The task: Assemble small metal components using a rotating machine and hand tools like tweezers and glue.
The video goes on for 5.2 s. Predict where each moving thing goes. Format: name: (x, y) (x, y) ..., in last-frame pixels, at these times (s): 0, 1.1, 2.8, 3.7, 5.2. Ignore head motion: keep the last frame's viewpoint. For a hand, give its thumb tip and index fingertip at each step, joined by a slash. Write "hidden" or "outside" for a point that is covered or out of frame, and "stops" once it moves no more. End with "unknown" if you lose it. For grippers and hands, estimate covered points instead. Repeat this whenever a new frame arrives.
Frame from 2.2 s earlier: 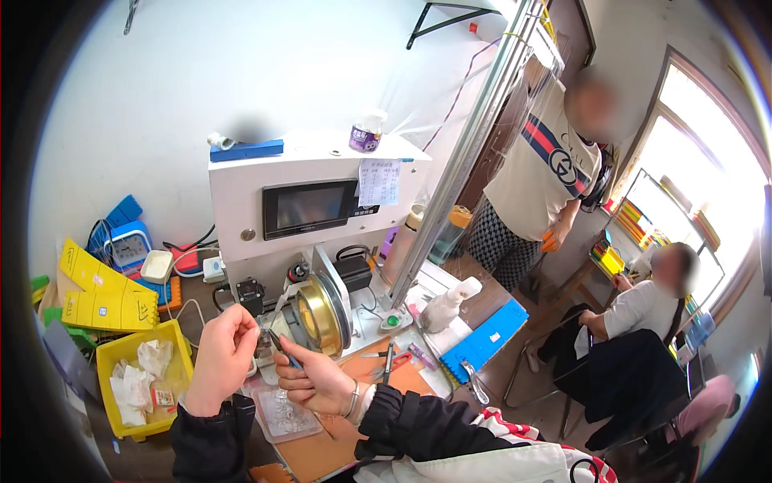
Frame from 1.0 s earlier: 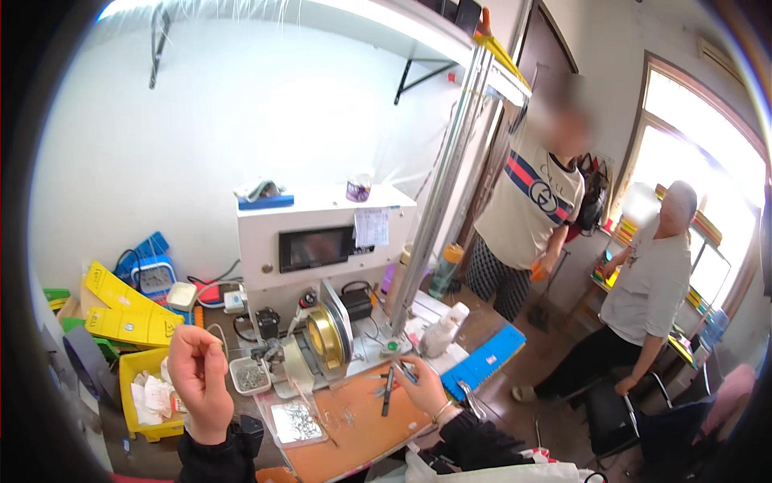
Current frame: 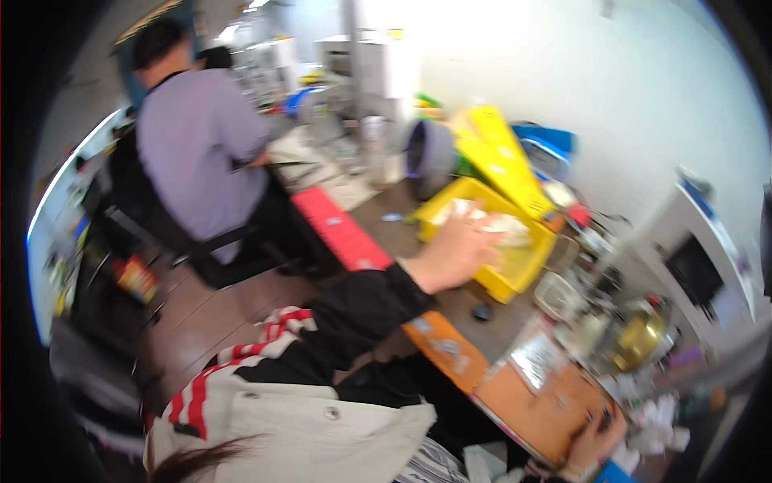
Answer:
small metal hook with thin line: hidden hidden (590, 314) (607, 308) (611, 352)
left hand: (492, 252)/(502, 234) (460, 318)/(455, 269) (570, 301)/(574, 323) (600, 295)/(601, 289) (600, 348)/(611, 347)
right hand: (602, 414)/(617, 408) (595, 401)/(611, 396) (609, 319)/(601, 313) (611, 314)/(608, 315) (606, 359)/(598, 357)

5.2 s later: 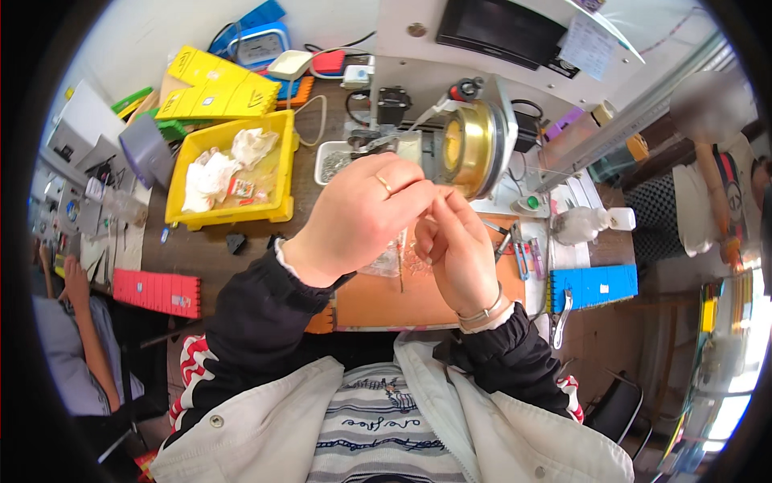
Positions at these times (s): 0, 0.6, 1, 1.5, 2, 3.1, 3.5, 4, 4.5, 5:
small white glue bottle: (618, 219) (617, 218) (676, 258) (511, 212) (498, 217) (498, 217) (494, 214) (495, 216) (491, 212) (504, 205)
left hand: (413, 199)/(425, 190) (409, 193)/(414, 187) (401, 195)/(407, 188) (406, 205)/(420, 194) (406, 222)/(422, 204) (408, 225)/(423, 209) (408, 225)/(421, 208) (410, 224)/(422, 210) (408, 225)/(422, 209) (405, 203)/(421, 193)
right hand: (438, 200)/(426, 203) (620, 227)/(636, 219) (670, 246)/(667, 232) (538, 248)/(546, 212) (534, 273)/(545, 227) (534, 277)/(543, 232) (531, 271)/(541, 227) (533, 275)/(541, 229) (529, 266)/(537, 225) (520, 245)/(535, 216)

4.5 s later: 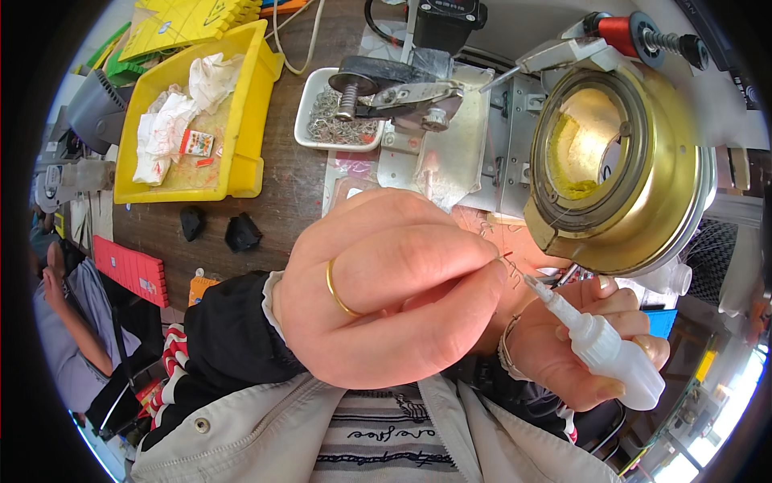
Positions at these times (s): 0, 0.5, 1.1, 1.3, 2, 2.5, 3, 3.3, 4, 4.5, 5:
small white glue bottle: (613, 356) (648, 409) (725, 324) (703, 275) (700, 280) stops
flat black metal blade tool: (572, 324) (572, 324) (572, 324) (572, 324) (576, 288) (628, 321) (627, 362) (582, 348) (555, 342) (539, 335) (539, 322)
small metal hook with thin line: (504, 255) (511, 239) (483, 206) (485, 210) (496, 226) (510, 229) (512, 232) (514, 244) (503, 233) (498, 231) (494, 225)
left hand: (448, 272)/(488, 280) (453, 230)/(494, 242) (447, 203)/(460, 202) (452, 207)/(459, 207) (464, 216)/(480, 221) (466, 237)/(489, 244) (468, 246)/(494, 255) (460, 251)/(488, 264) (463, 245)/(483, 255) (468, 249)/(486, 255) (466, 247)/(487, 248)
right hand: (605, 412)/(646, 343) (613, 393)/(649, 326) (728, 308)/(721, 297) (680, 269)/(678, 263) (557, 296)/(559, 278) (668, 352)/(639, 341) (671, 416)/(626, 407) (639, 414)/(582, 388) (599, 407)/(557, 373) (579, 396)/(547, 367) (578, 372)/(538, 362)

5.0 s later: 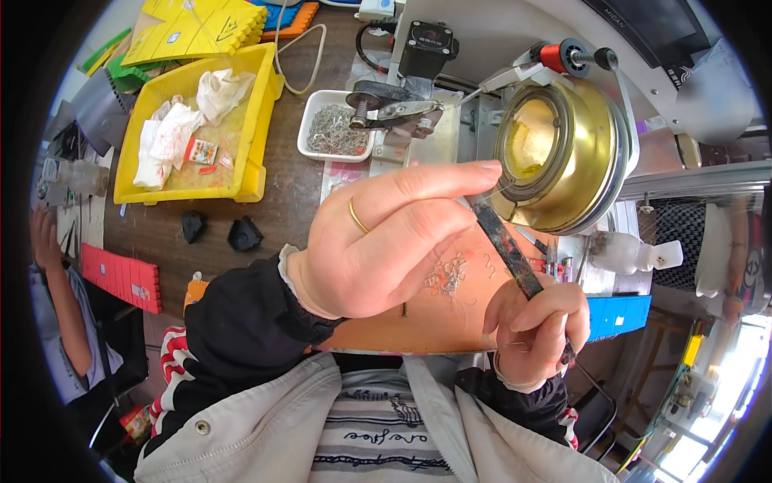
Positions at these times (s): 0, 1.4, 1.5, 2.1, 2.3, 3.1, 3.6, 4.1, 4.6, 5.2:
flat black metal blade tool: (509, 250) (496, 278) stops
small metal hook with thin line: (468, 202) (493, 77) (494, 76) (519, 123) (541, 156) (614, 363) (543, 260) (537, 220) (551, 225) (564, 250)
left hand: (448, 223)/(465, 216) (474, 78)/(471, 68) (474, 70)/(472, 60) (505, 129)/(509, 113) (476, 130)/(490, 101) (588, 368)/(603, 367) (513, 251)/(528, 267) (504, 224)/(515, 238) (518, 226)/(531, 240) (535, 250)/(552, 264)
right hand: (554, 315)/(519, 319) (608, 270)/(604, 235) (614, 253)/(607, 223) (536, 151)/(537, 134) (587, 202)/(590, 197) (602, 366)/(622, 360) (669, 253)/(702, 225) unknown

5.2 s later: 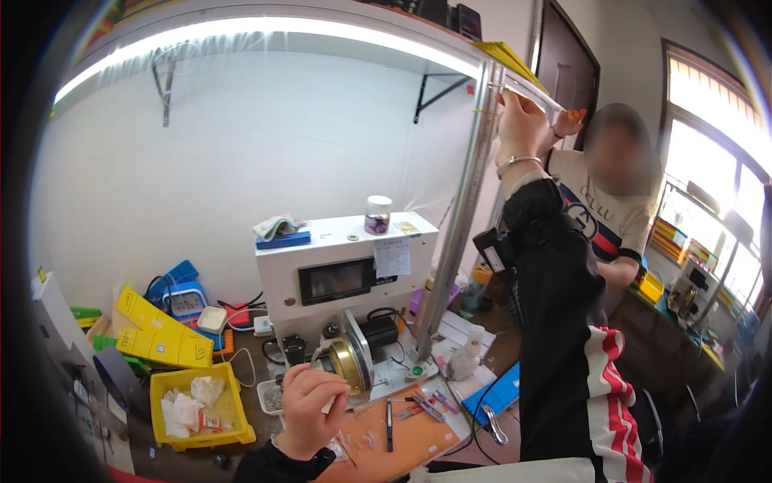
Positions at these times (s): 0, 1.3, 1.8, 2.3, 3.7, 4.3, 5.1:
small metal hook with thin line: (350, 386) (378, 397) (357, 401) (340, 393) (463, 451) (502, 410) (525, 381)
left hand: (344, 393)/(345, 392) (372, 403)/(370, 398) (350, 403)/(350, 403) (332, 392)/(331, 395) (457, 458)/(461, 445) (480, 432)/(483, 406) (471, 438)/(473, 409)
right hand: (505, 91)/(501, 93) (389, 402)/(393, 395) (419, 390)/(418, 379) (502, 403)/(497, 404) (466, 462)/(467, 459) (609, 369)/(602, 371) (526, 378)/(523, 382)

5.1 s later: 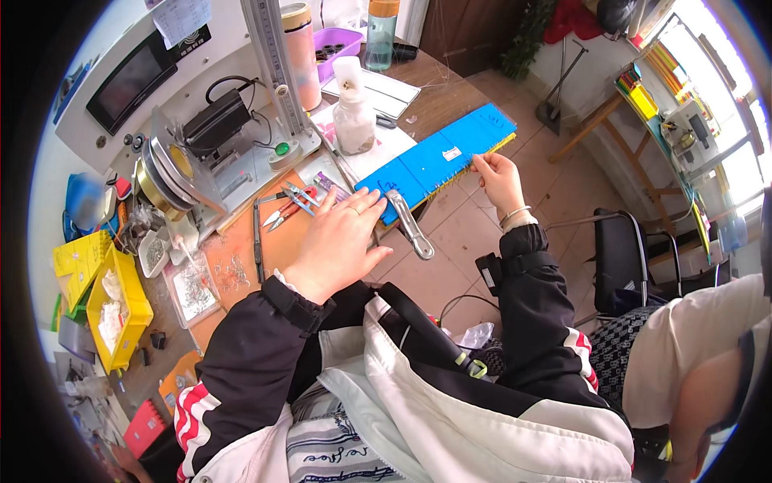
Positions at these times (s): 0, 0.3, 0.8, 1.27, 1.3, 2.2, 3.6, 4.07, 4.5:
small metal hook with thin line: (473, 161) (472, 165) (497, 145) (487, 147) (485, 146) hidden hidden hidden hidden
right hand: (473, 156)/(471, 162) (472, 164)/(474, 167) (500, 148)/(504, 146) (491, 144)/(496, 147) (489, 144)/(496, 147) (566, 113)/(565, 120) unknown

